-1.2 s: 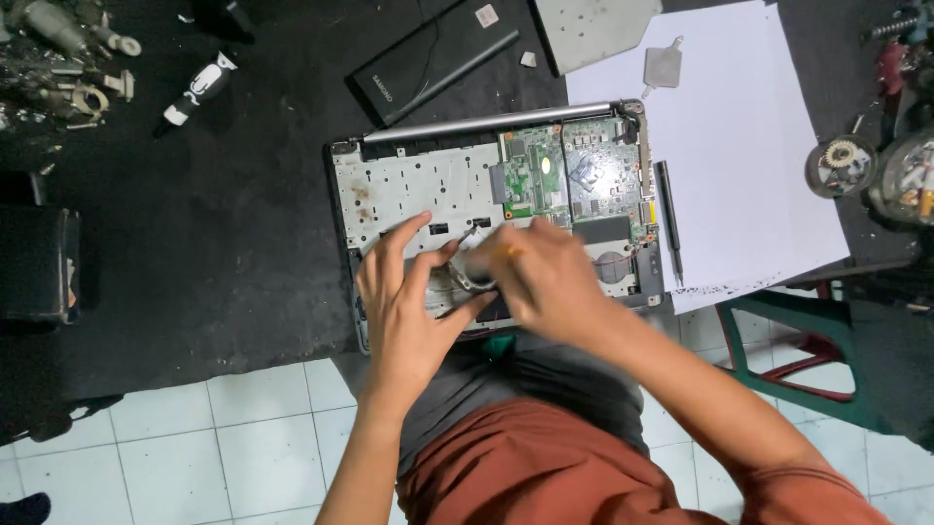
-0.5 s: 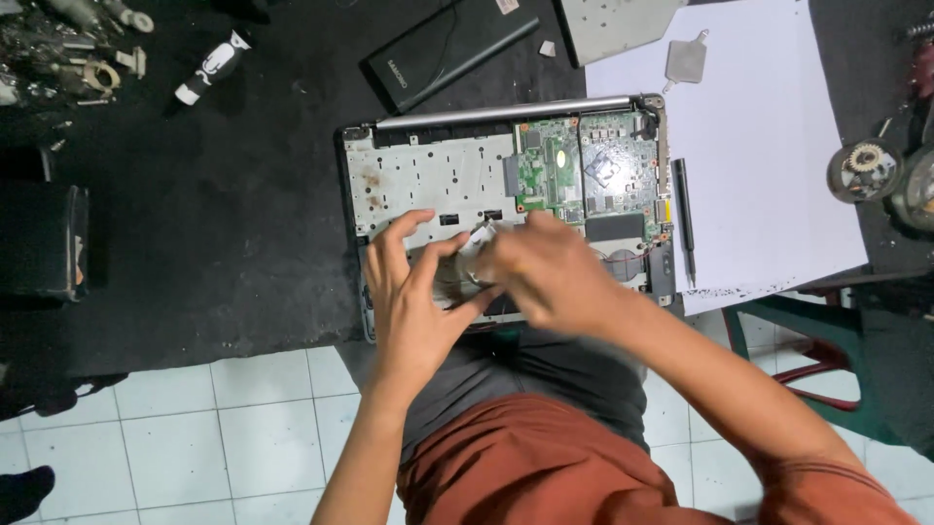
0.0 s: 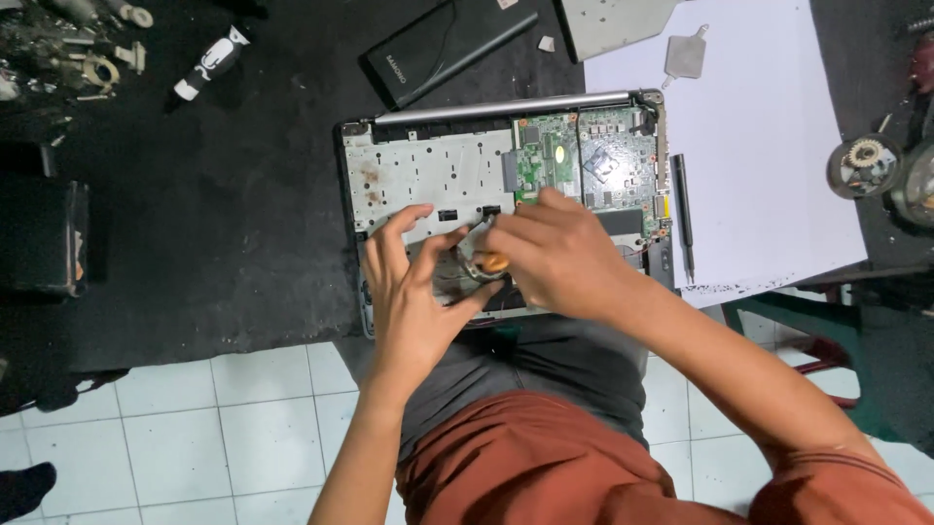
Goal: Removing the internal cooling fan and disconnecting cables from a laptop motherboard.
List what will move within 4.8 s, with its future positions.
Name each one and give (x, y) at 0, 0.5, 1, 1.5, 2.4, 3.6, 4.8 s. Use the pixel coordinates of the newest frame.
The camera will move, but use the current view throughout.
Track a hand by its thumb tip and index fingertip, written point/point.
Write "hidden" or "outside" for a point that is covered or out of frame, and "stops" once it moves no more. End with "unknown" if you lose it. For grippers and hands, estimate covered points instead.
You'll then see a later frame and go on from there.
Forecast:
orange-handled brush: (495, 262) (539, 288) (505, 266) (477, 282) (518, 296) (456, 264) (527, 292)
left hand: (497, 289)/(464, 243) (496, 288)/(468, 237) (500, 286)/(469, 237) (485, 289)/(466, 241) (490, 287)/(468, 237) (490, 289)/(458, 249) (457, 266)/(461, 237)
right hand: (500, 244)/(488, 254) (527, 277)/(517, 288) (496, 274)/(497, 283) (484, 260)/(473, 275) (515, 288)/(511, 305) (470, 249)/(463, 264) (502, 284)/(492, 285)

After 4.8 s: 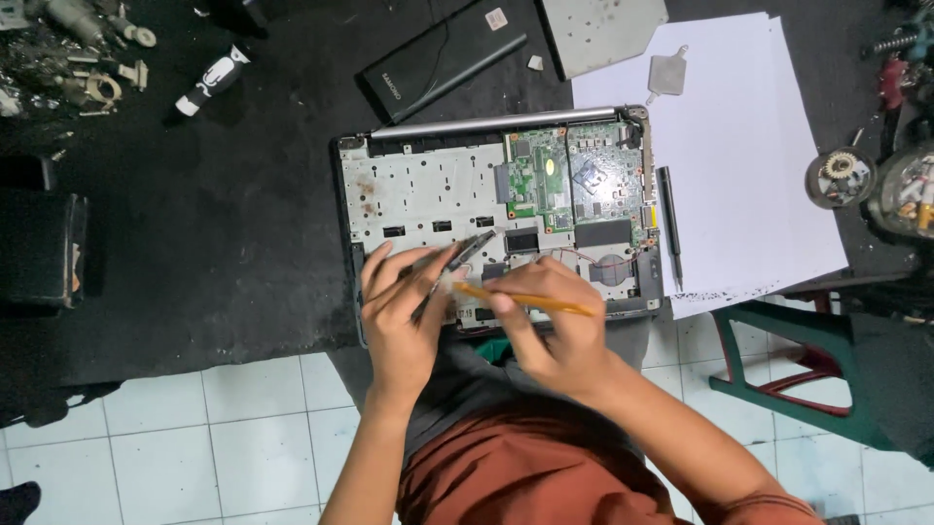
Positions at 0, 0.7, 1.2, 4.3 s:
laptop cooling fan: (458, 264) (463, 263) (477, 276) outside
orange-handled brush: (518, 299) (538, 292) (635, 241) (796, 220)
left hand: (450, 274)/(454, 246) (447, 278)/(440, 248) (451, 286)/(450, 259) (584, 332)/(582, 340)
right hand: (494, 291)/(485, 292) (526, 295)/(523, 301) (625, 235)/(607, 252) (811, 209)/(772, 222)

